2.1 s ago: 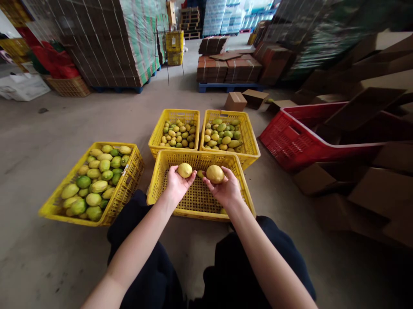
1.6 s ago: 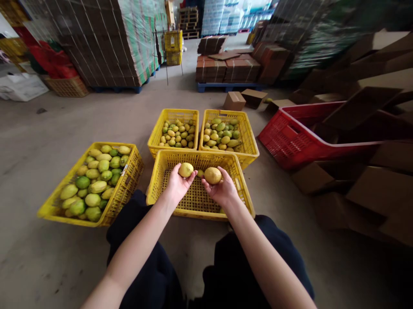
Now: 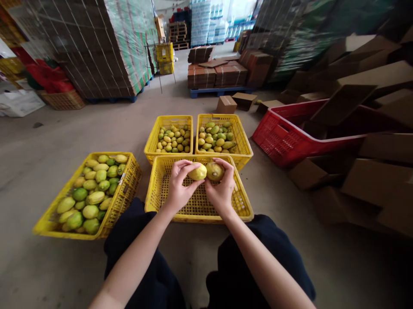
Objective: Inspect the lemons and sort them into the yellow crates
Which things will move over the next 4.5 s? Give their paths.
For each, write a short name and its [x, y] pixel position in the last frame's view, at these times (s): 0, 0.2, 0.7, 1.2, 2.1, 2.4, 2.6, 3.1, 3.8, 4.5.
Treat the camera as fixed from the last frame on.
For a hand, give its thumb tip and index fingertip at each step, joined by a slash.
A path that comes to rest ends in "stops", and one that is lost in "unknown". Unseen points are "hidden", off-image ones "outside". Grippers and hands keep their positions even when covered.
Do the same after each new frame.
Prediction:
small yellow lemon: [197, 172] [201, 173] [197, 169] [194, 169] [194, 167] [192, 166] [194, 167] [192, 165] stops
left hand: [202, 180]/[196, 168] [206, 184]/[200, 170] [194, 168]/[190, 163] [190, 166]/[190, 167] [187, 165]/[188, 163] [193, 167]/[193, 164] [192, 168]/[193, 166] [186, 165]/[185, 163] [189, 165]/[191, 165] [193, 167]/[193, 164]
right hand: [207, 175]/[216, 162] [208, 176]/[217, 163] [214, 177]/[226, 162] [216, 171]/[216, 168] [217, 171]/[215, 168] [215, 171]/[213, 167] [215, 171]/[213, 168] [217, 171]/[216, 168] [213, 171]/[210, 168] [211, 173]/[207, 168]

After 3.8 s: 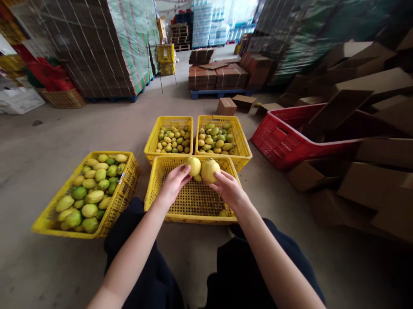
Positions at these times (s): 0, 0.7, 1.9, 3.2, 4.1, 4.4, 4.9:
left hand: [190, 166]/[191, 165] [193, 168]/[193, 164] [193, 167]/[193, 167] [190, 164]/[196, 175] [199, 172]/[193, 165] [204, 179]/[195, 165] [204, 180]/[197, 166]
right hand: [213, 172]/[210, 169] [211, 173]/[207, 168] [207, 173]/[204, 172] [212, 168]/[207, 175] [211, 172]/[210, 167] [207, 178]/[215, 164] [209, 178]/[214, 161]

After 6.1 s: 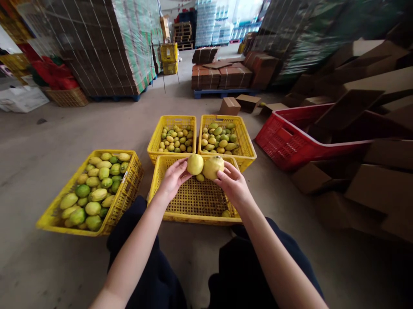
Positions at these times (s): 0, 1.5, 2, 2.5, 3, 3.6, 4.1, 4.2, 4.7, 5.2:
small yellow lemon: [195, 164] [195, 165] [196, 165] [194, 164] [196, 170] [203, 175] [196, 176] [191, 176] [187, 173] [187, 177]
large yellow lemon: [214, 167] [214, 167] [214, 168] [212, 167] [215, 171] [221, 174] [216, 175] [213, 175] [207, 175] [217, 180]
left hand: [189, 162]/[189, 160] [195, 167]/[196, 163] [193, 167]/[191, 164] [189, 165]/[190, 162] [202, 172]/[201, 168] [211, 184]/[206, 166] [198, 168]/[201, 168] [190, 163]/[200, 169] [181, 168]/[194, 172] [184, 164]/[188, 162]
right hand: [218, 171]/[218, 162] [218, 170]/[216, 163] [221, 169]/[219, 167] [221, 168]/[219, 163] [214, 171]/[211, 166] [211, 184]/[219, 165] [218, 170]/[210, 162] [218, 168]/[207, 162] [211, 168]/[198, 171] [219, 165]/[213, 165]

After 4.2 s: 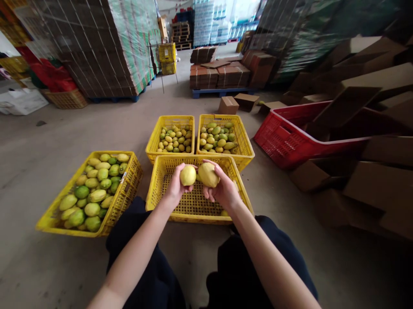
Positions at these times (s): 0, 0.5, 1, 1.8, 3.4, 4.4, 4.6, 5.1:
large yellow lemon: [208, 174] [203, 174] [213, 179] [215, 178] [214, 185] hidden hidden hidden
left hand: [186, 163]/[196, 168] [178, 168]/[191, 171] [181, 164]/[184, 161] [183, 170]/[185, 166] [160, 212]/[160, 205] [180, 182]/[182, 178] [183, 182]/[185, 176] [189, 186]/[186, 182]
right hand: [213, 167]/[203, 162] [208, 167]/[195, 171] [215, 165]/[210, 164] [219, 169]/[215, 164] [213, 179]/[211, 180] [206, 185]/[206, 183] [198, 181]/[203, 178] [197, 177]/[200, 179]

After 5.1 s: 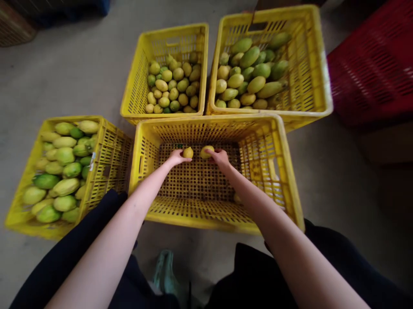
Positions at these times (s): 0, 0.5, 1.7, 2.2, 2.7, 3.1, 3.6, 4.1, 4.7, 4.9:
oval bright yellow lemon: [188, 153] [162, 130] hidden hidden hidden [196, 212] [198, 206] [203, 211] hidden hidden
greenish-yellow lemon: [207, 152] [304, 156] hidden hidden hidden outside [248, 281] hidden hidden hidden
left hand: [192, 161]/[188, 155] [187, 157]/[176, 121] unknown
right hand: [204, 148]/[208, 151] [308, 154]/[293, 129] unknown

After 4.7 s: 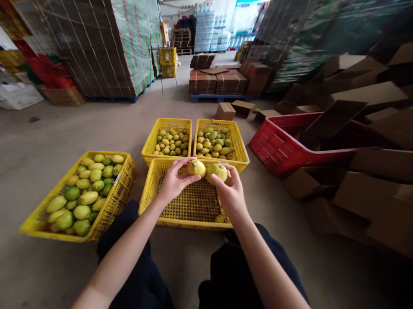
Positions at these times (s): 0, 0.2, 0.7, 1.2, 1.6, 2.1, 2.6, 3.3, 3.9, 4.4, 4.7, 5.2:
oval bright yellow lemon: [196, 169] [198, 168] [188, 167] [188, 174] [187, 175] [183, 174] [180, 173] [179, 180] [181, 171] [180, 172] [181, 175] [179, 179]
greenish-yellow lemon: [216, 173] [217, 173] [204, 176] [203, 182] [206, 180] [202, 178] [201, 174] [198, 181] [199, 178] [201, 185] [203, 185] [208, 188]
left hand: [201, 177]/[196, 160] [194, 168]/[192, 158] [195, 168]/[192, 163] [191, 165]/[191, 168] [187, 163]/[191, 165] [178, 164]/[189, 165] [175, 159]/[181, 166] [176, 163]/[183, 175] [174, 163]/[182, 159] [176, 161]/[178, 162] [180, 162]/[186, 163] [177, 167]/[181, 168]
right hand: [211, 174]/[217, 166] [216, 171]/[217, 164] [203, 174]/[200, 173] [199, 177]/[203, 178] [210, 170]/[204, 174] [206, 171]/[200, 171] [197, 182]/[207, 163] [194, 192]/[197, 177] [204, 172]/[200, 172] [201, 174]/[199, 175] [204, 170]/[202, 174] [210, 177]/[208, 179]

